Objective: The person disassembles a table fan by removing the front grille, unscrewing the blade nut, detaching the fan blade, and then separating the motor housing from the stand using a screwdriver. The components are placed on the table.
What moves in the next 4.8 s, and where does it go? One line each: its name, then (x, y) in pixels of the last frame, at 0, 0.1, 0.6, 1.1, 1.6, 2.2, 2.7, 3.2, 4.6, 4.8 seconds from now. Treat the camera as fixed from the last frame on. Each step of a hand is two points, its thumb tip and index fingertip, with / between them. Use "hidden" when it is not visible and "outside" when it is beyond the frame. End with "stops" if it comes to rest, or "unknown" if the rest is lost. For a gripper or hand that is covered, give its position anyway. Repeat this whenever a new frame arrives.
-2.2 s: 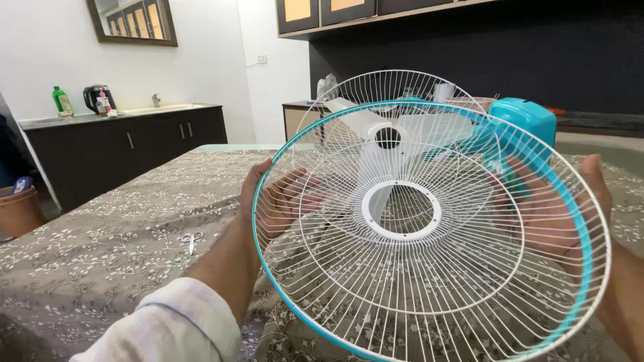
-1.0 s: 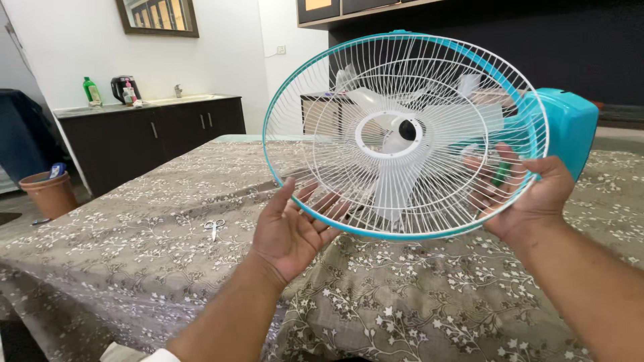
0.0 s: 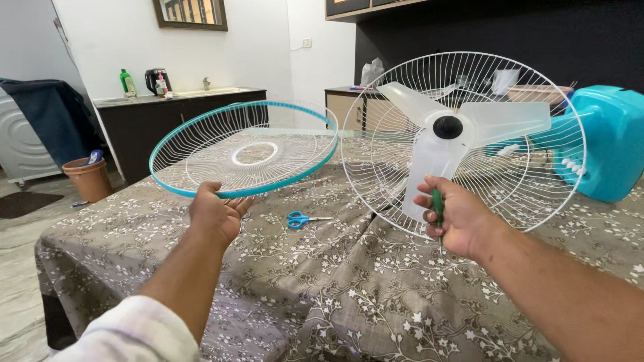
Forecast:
white wire grille with teal rim: (250, 151) (252, 156) (284, 162) (286, 171) stops
green screwdriver: (438, 209) (437, 214) (424, 218) (396, 218) (364, 222) (278, 231) stops
teal table fan body with rear grille: (488, 149) (488, 149) (488, 149) (488, 149) (488, 149) (488, 149) (488, 149) (512, 127) (525, 170) (526, 175)
translucent white three-wing fan blade: (446, 138) (446, 138) (446, 138) (446, 138) (446, 138) (446, 138) (446, 138) (462, 115) (461, 156) (460, 159)
black round blade nut: (448, 128) (448, 128) (448, 128) (448, 128) (448, 128) (448, 128) (448, 128) (464, 104) (463, 144) (462, 147)
left hand: (218, 183)/(228, 189) (226, 179)/(232, 189) (265, 162)/(270, 180) (265, 175)/(261, 196) (358, 234)/(357, 227) (271, 238)/(280, 224) (297, 209)/(300, 198) (359, 136)/(354, 150) (351, 169)/(361, 185) (354, 177)/(358, 189)
right hand: (430, 180)/(422, 189) (430, 186)/(419, 194) (421, 189)/(408, 197) (412, 194)/(403, 204) (381, 207)/(368, 214) (403, 215)/(393, 219) (468, 178)/(469, 181) (603, 117)/(613, 135) (628, 176)/(601, 185) (614, 187)/(605, 192)

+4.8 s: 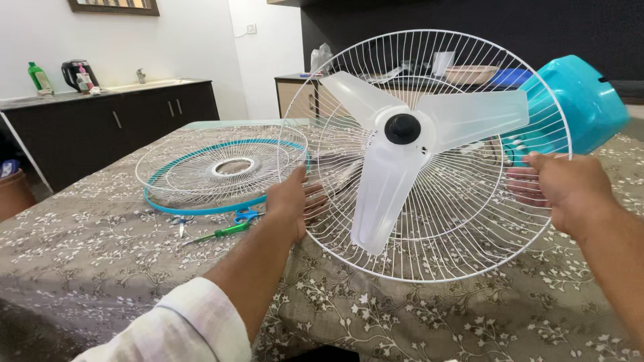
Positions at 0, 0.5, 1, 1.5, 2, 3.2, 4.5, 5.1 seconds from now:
teal table fan body with rear grille: (451, 151) (485, 138) stops
translucent white three-wing fan blade: (401, 141) (398, 141) (390, 145) (380, 133) (385, 145) (380, 140) (385, 140) (387, 143)
black round blade nut: (402, 129) (399, 129) (399, 133) (391, 123) (396, 128) stops
left hand: (301, 167)/(307, 179) (315, 177)/(266, 163) (418, 196)/(358, 148) (444, 202)/(365, 156) (406, 216)/(360, 144) (483, 224)/(438, 181) (404, 233)/(385, 188) (398, 222)/(378, 177)
right hand: (535, 156)/(528, 162) (540, 139)/(590, 130) (404, 149)/(428, 129) (376, 128)/(407, 113) (383, 138)/(403, 115) (383, 132)/(413, 123) (393, 143)/(409, 121) (396, 141)/(408, 118)

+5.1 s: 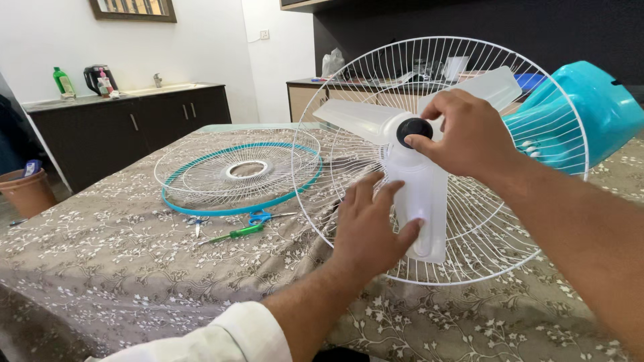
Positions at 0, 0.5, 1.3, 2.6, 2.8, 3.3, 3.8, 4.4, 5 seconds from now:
left hand: (416, 224)/(397, 179) (414, 181)/(385, 120) (420, 188)/(386, 130) (419, 196)/(388, 141) (419, 212)/(395, 151) (446, 224)/(431, 177) (427, 222)/(413, 172) (430, 226)/(410, 177) (430, 226)/(411, 178)
right hand: (415, 145)/(428, 123) (413, 142)/(415, 120) (416, 143)/(424, 121) (410, 143)/(428, 122) (416, 145)/(419, 119) (407, 146)/(434, 135) (419, 147)/(428, 126) (410, 147)/(430, 127) (408, 148)/(429, 113)

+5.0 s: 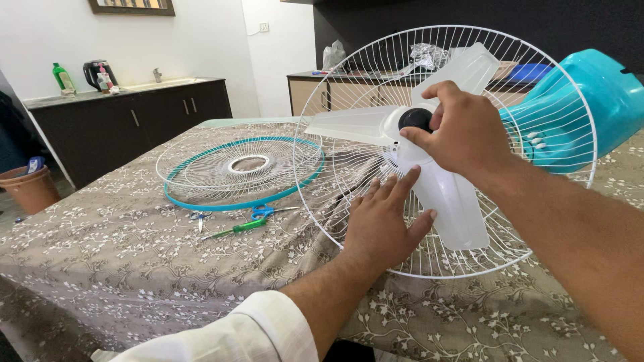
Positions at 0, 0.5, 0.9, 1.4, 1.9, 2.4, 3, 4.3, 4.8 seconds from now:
black round blade nut: (416, 122) (416, 124) (415, 122) (416, 123) (415, 123) (416, 122) (413, 123) (415, 121) (437, 91)
right hand: (409, 138)/(430, 101) (416, 135)/(424, 104) (408, 139)/(437, 118) (415, 136)/(412, 109) (411, 138)/(419, 96) (405, 137)/(434, 116) (414, 150)/(413, 99) (411, 142)/(428, 113) (432, 102)/(445, 113)

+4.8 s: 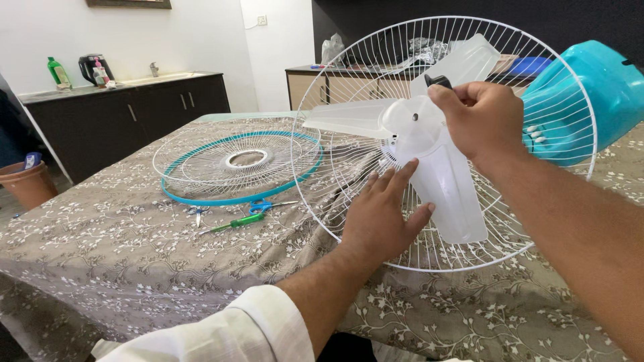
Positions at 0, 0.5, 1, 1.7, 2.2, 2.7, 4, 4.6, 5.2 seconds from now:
translucent white three-wing fan blade: (414, 125) (416, 122) (416, 122) (416, 122) (416, 122) (421, 117) (423, 113) stops
black round blade nut: (438, 83) (407, 142) (316, 126) (283, 152) (263, 166) stops
left hand: (430, 208)/(409, 159) (394, 146)/(401, 150) (324, 135)/(318, 132) (272, 148)/(264, 138) (389, 142)/(383, 155) (414, 112)/(416, 130) (410, 106)/(413, 124) (408, 104)/(412, 122) (402, 108)/(411, 123)
right hand: (433, 95)/(446, 107) (402, 160)/(427, 143) (366, 212)/(372, 174) (357, 267)/(350, 232) (412, 153)/(436, 140) (428, 110)/(408, 136) (444, 116)/(417, 131) (443, 135)/(421, 140) (446, 133)/(421, 145)

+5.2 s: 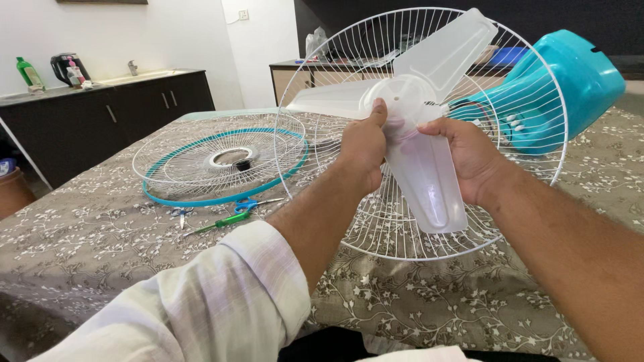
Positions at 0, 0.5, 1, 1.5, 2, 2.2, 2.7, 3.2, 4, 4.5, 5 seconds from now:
teal table fan body with rear grille: (460, 113) (460, 113) (460, 113) (460, 113) (460, 113) (460, 113) (460, 113) (460, 113) (460, 113) (430, 118) (440, 120)
translucent white three-wing fan blade: (397, 105) (397, 103) (388, 81) (386, 61) (344, 46) (267, 32) (211, 120) (221, 141) (220, 150) stops
left hand: (379, 101)/(390, 117) (375, 102)/(388, 109) (367, 88)/(378, 89) (400, 119)/(400, 121) (369, 139)/(378, 149) (314, 107)/(325, 115) (234, 135)/(237, 151) (212, 146)/(198, 163) (292, 150)/(265, 138) (311, 178)/(307, 176) (312, 182)/(306, 174)
right hand: (423, 126)/(400, 138) (426, 113)/(394, 127) (419, 126)/(405, 136) (411, 126)/(406, 124) (395, 144)/(390, 151) (379, 212)/(384, 187) (376, 223)/(380, 201) (378, 224)/(381, 203) (378, 221)/(383, 200) (385, 146)/(410, 115) (380, 134)/(412, 120)

